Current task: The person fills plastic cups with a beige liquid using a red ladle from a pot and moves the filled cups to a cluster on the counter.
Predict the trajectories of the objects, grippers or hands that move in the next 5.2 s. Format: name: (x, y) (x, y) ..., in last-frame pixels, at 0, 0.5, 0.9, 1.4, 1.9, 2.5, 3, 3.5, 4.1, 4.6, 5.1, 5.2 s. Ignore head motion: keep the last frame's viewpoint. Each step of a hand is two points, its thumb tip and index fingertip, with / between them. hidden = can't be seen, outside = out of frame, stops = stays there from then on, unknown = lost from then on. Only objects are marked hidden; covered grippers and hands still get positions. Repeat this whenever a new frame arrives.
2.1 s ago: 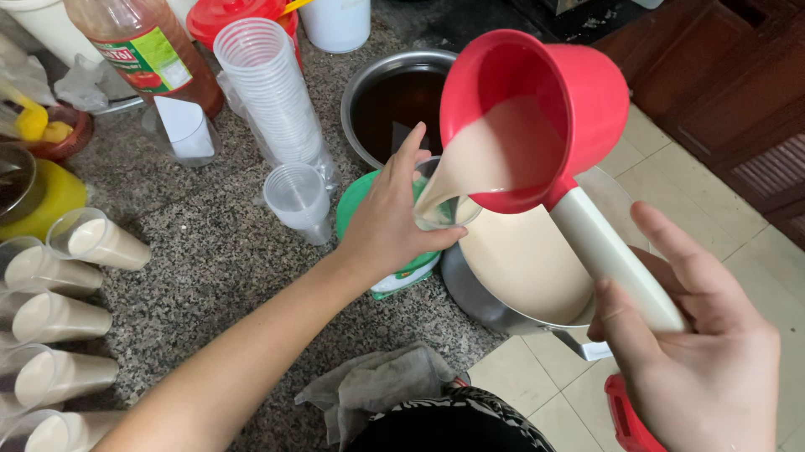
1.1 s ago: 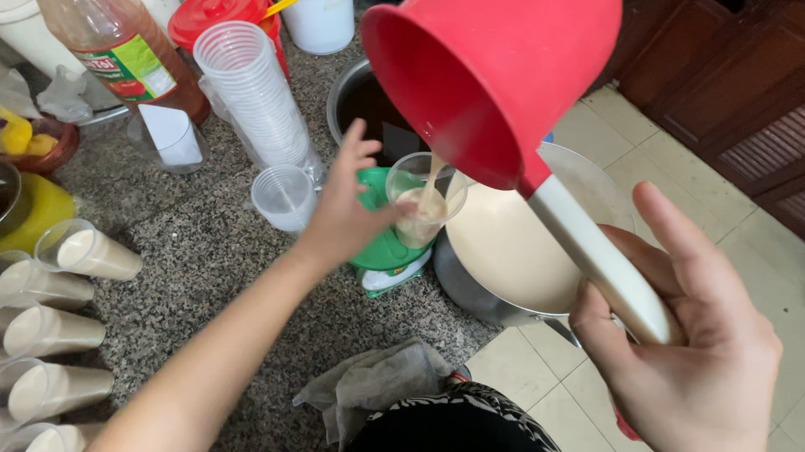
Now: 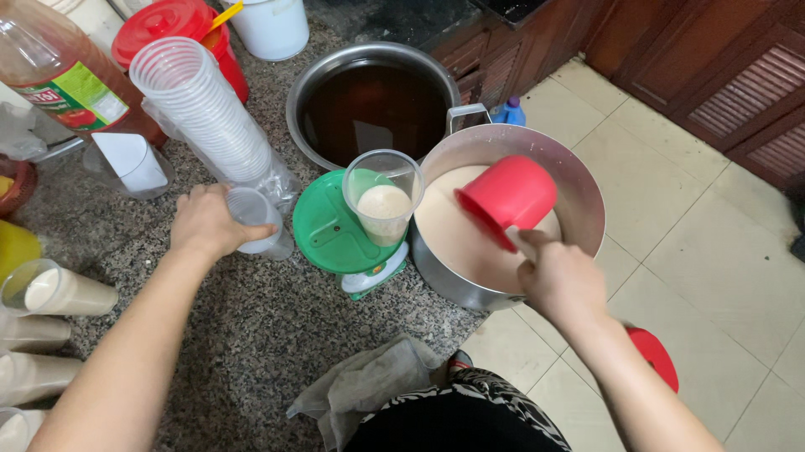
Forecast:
red ladle with white handle: (508, 201) (489, 206) (524, 126) (471, 117) (471, 123) (469, 119) (466, 119) (461, 121) (450, 120) (451, 115) (516, 172) (514, 195)
left hand: (271, 229)/(219, 191) (273, 229)/(222, 190) (275, 225)/(226, 190) (277, 224)/(226, 190) (277, 222)/(225, 189) (278, 220)/(224, 189) (278, 220)/(223, 190) (278, 219)/(224, 189) (278, 220)/(225, 187) (281, 207)/(207, 164) (416, 229)/(352, 128) (410, 225)/(355, 121)
right hand: (533, 267)/(524, 240) (565, 245)/(555, 234) (643, 220)/(631, 194) (572, 243)/(587, 187) (555, 251)/(572, 190) (546, 258)/(568, 193) (541, 258)/(566, 190) (535, 261)/(563, 189) (526, 264)/(555, 187) (574, 226)/(585, 175) (592, 243)/(592, 220) (571, 252)/(567, 224)

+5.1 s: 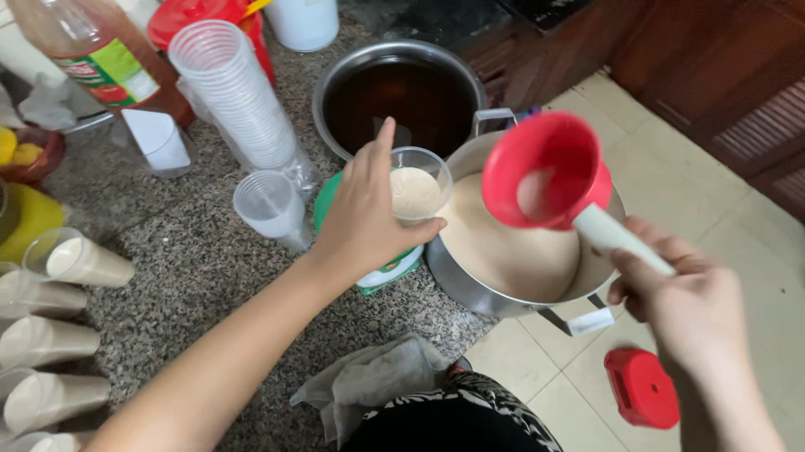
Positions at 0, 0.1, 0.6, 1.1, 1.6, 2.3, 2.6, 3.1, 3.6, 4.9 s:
red ladle with white handle: (548, 176) (542, 199) (515, 214) (499, 229) (495, 225) (488, 221) (478, 220) (490, 218) (500, 213) (554, 138)
clear plastic cup: (414, 188) (413, 187) (158, 211) (68, 312) (87, 304) (94, 304) stops
clear plastic cup: hidden hidden hidden hidden (280, 199) (280, 199) (289, 203) (284, 211) (281, 212) (384, 164)
left hand: (443, 224)/(390, 118) (438, 220)/(394, 111) (177, 226)/(58, 113) (75, 314)/outside (93, 309)/outside (288, 211)/(242, 180) (303, 216)/(269, 185) (306, 227)/(247, 194) (300, 223)/(258, 214) (395, 202)/(368, 105)
right hand: (622, 252)/(623, 229) (597, 261)/(594, 232) (569, 271)/(569, 239) (552, 272)/(555, 266) (547, 271)/(550, 266) (518, 287)/(525, 283) (510, 279)/(504, 269) (533, 271)/(535, 264) (540, 261)/(540, 257) (611, 235)/(607, 232)

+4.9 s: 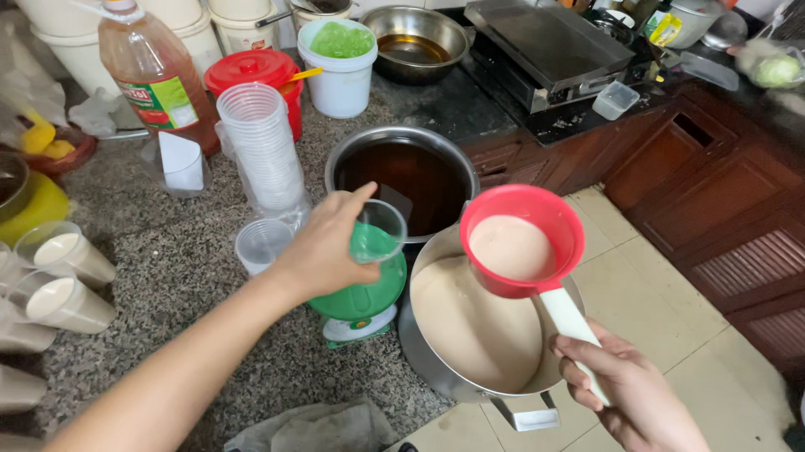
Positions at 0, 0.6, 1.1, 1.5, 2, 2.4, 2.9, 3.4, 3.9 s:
red ladle with white handle: (523, 245) (475, 216) (471, 206) (478, 202) stops
clear plastic cup: (374, 235) (388, 245) stops
left hand: (374, 271)/(370, 184) (409, 274)/(355, 191) (408, 278)/(351, 193) (400, 279)/(347, 200) (399, 283)/(350, 203) stops
right hand: (561, 343)/(559, 340) (524, 336)/(515, 289) (509, 325)/(520, 270) (516, 326)/(529, 268) (508, 321)/(525, 264) (508, 319)/(526, 264) (506, 320)/(522, 263) (508, 322)/(523, 263) (512, 323)/(527, 261)

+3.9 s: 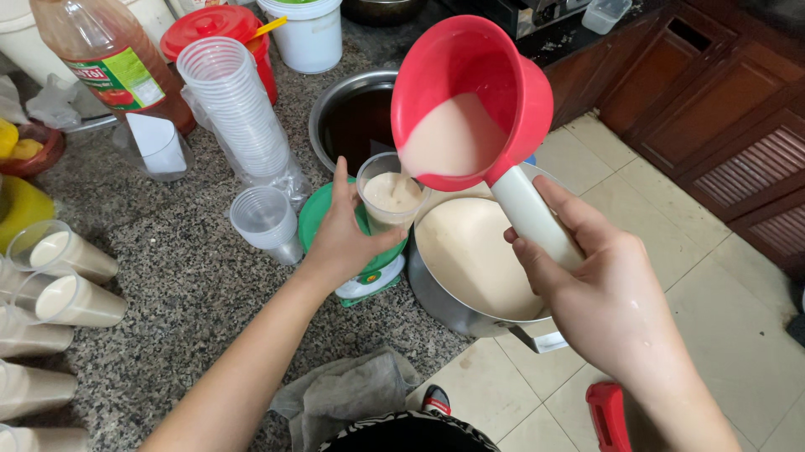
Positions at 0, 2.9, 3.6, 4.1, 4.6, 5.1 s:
red ladle with white handle: (473, 116) (548, 234) (531, 217) (522, 115) (463, 121) (465, 96)
clear plastic cup: (391, 192) (64, 352) stops
clear plastic cup: (264, 220) (269, 220) (246, 144) (391, 193) stops
left hand: (402, 230)/(339, 159) (287, 244)/(238, 201) (266, 168)/(176, 67) (412, 230)/(352, 137) stops
right hand: (525, 242)/(533, 178) (596, 308)/(580, 309) (576, 303)/(561, 284) (567, 266)/(570, 197) (523, 267)/(528, 191) (539, 270)/(534, 192)

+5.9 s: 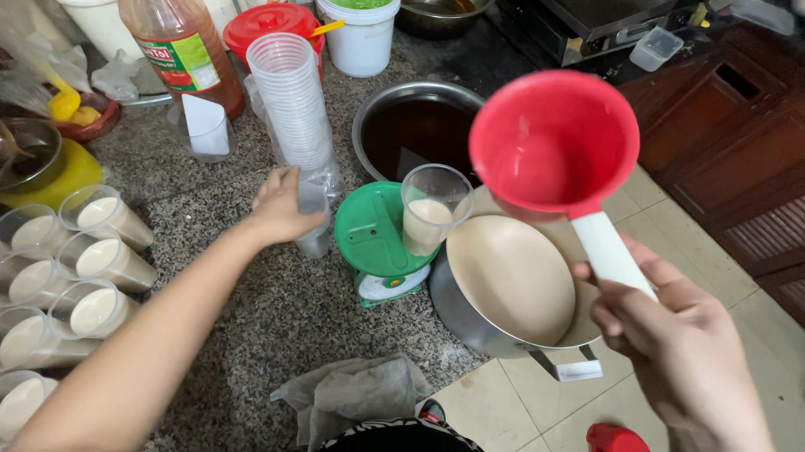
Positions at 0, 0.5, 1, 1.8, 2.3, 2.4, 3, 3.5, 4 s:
red ladle with white handle: (557, 153) (553, 249) (497, 262) (589, 168) (549, 160) (545, 160) (550, 152) stops
left hand: (327, 215)/(293, 164) (319, 234)/(289, 183) (324, 228)/(281, 183) stops
right hand: (614, 289)/(603, 240) (566, 319)/(561, 283) (550, 308)/(550, 289) (681, 296)/(664, 246) (641, 277)/(637, 224) (637, 275)/(636, 222) (632, 279)/(640, 219) (630, 278)/(636, 216) (626, 279)/(633, 216)

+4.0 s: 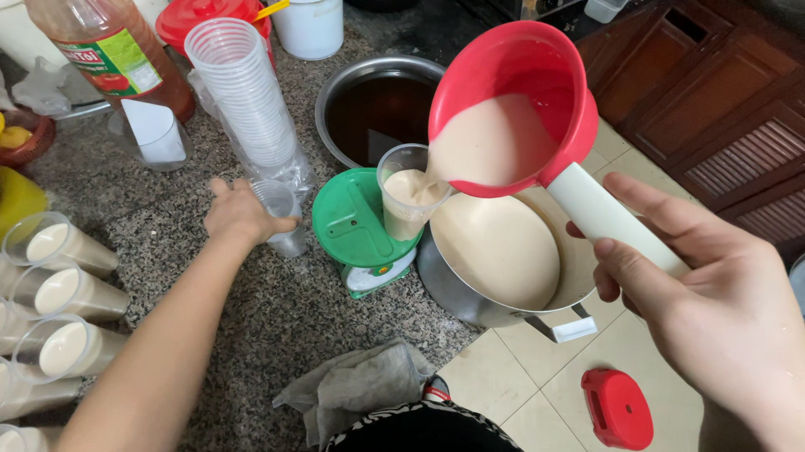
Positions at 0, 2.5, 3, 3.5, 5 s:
red ladle with white handle: (517, 119) hidden hidden (566, 213) (594, 207)
clear plastic cup: (411, 191) (92, 380) (87, 406) (74, 417) (74, 417)
clear plastic cup: hidden (265, 213) (265, 213) (265, 213) (296, 138)
left hand: (298, 223)/(238, 191) (123, 398)/(6, 329) (106, 431)/outside (187, 314)/(181, 306) (280, 172)/(284, 143)

